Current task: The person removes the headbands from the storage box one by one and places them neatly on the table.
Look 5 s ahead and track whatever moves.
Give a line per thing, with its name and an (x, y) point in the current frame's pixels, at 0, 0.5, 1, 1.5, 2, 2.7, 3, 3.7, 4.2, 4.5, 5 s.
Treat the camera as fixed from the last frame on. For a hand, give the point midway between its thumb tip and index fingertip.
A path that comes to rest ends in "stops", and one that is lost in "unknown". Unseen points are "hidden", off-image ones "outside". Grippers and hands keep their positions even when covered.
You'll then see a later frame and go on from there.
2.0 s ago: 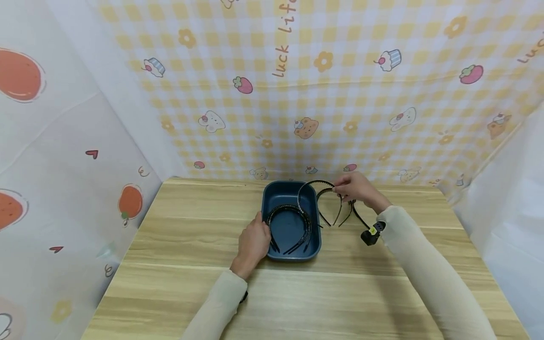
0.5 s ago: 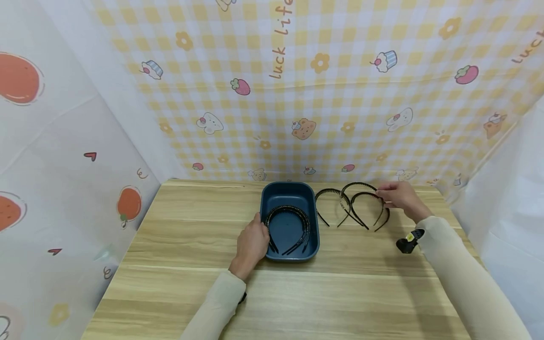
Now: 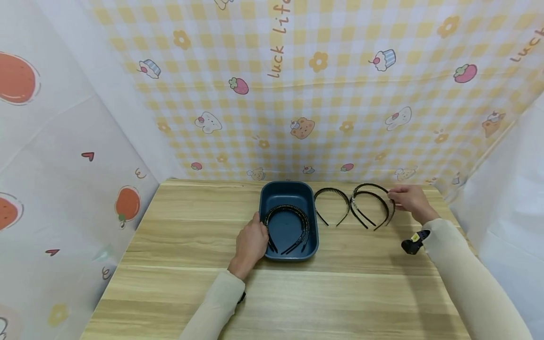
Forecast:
thin black headband: (371, 184) (385, 188) (400, 190) (410, 193) (407, 197) stops
right hand: (388, 193) (403, 197) (417, 202) (427, 208) (424, 210) (425, 208) (420, 198) (363, 187) (339, 193) (329, 194) (308, 194)

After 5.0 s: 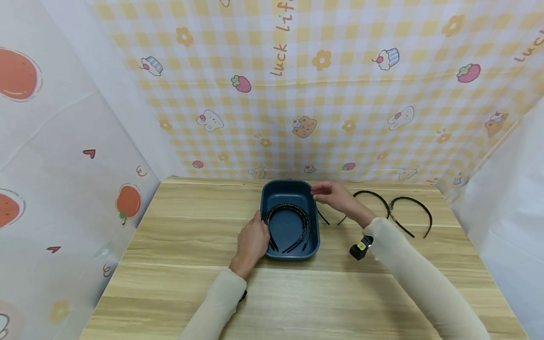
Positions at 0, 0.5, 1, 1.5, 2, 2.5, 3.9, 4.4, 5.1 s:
thin black toothed headband: (287, 203) (287, 203) (287, 203) (285, 207) (285, 210) (285, 209) (286, 204) (289, 196) (305, 195)
right hand: (310, 193) (294, 198) (286, 204) (283, 209) (283, 213) (285, 210) (294, 213) (301, 206) (319, 202)

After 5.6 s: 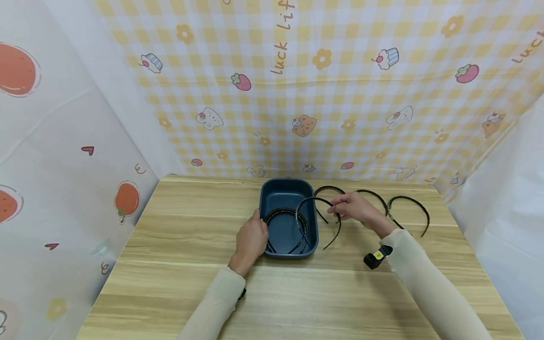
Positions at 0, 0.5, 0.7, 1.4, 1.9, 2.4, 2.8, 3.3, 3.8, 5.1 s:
thin black toothed headband: (316, 197) (326, 203) (330, 203) (338, 210) (337, 218) (335, 226) (335, 227) (330, 229) stops
right hand: (329, 205) (340, 210) (343, 210) (351, 218) (351, 228) (349, 234) (349, 235) (349, 236) (344, 225) (292, 201)

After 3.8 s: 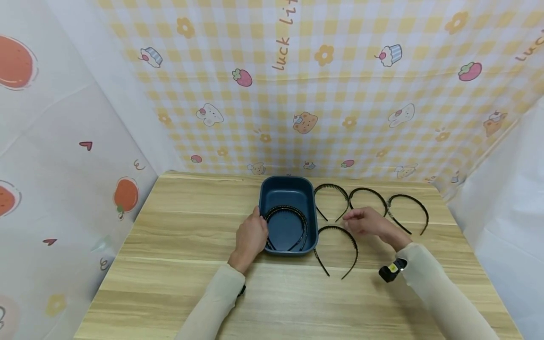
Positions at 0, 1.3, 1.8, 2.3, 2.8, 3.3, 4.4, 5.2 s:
right hand: (344, 223) (293, 198) (288, 201) (284, 204) (283, 203) (290, 207) (291, 210) (303, 208)

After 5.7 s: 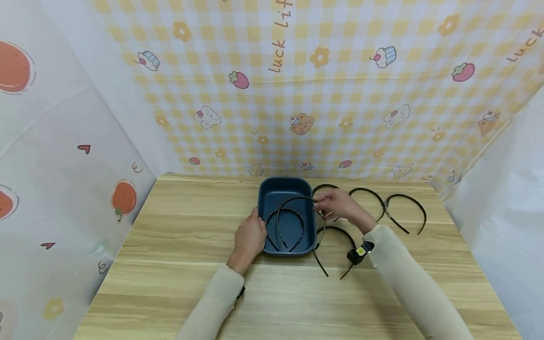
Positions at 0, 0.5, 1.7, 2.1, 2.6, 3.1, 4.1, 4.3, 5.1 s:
wide black toothed headband: (299, 196) (314, 199) (350, 211) (361, 215) (372, 221) (380, 225) (376, 227) (368, 229) (368, 229)
right hand: (313, 204) (329, 205) (367, 219) (378, 224) (389, 229) (396, 235) (393, 236) (393, 233) (371, 216)

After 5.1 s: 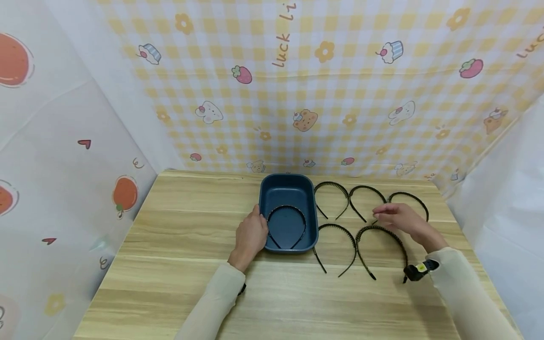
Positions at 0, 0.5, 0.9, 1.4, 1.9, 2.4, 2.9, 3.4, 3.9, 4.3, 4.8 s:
right hand: (374, 214) (352, 206) (341, 201) (321, 197) (302, 199) (289, 198) (286, 203) (283, 206) (285, 208) (287, 213) (289, 212)

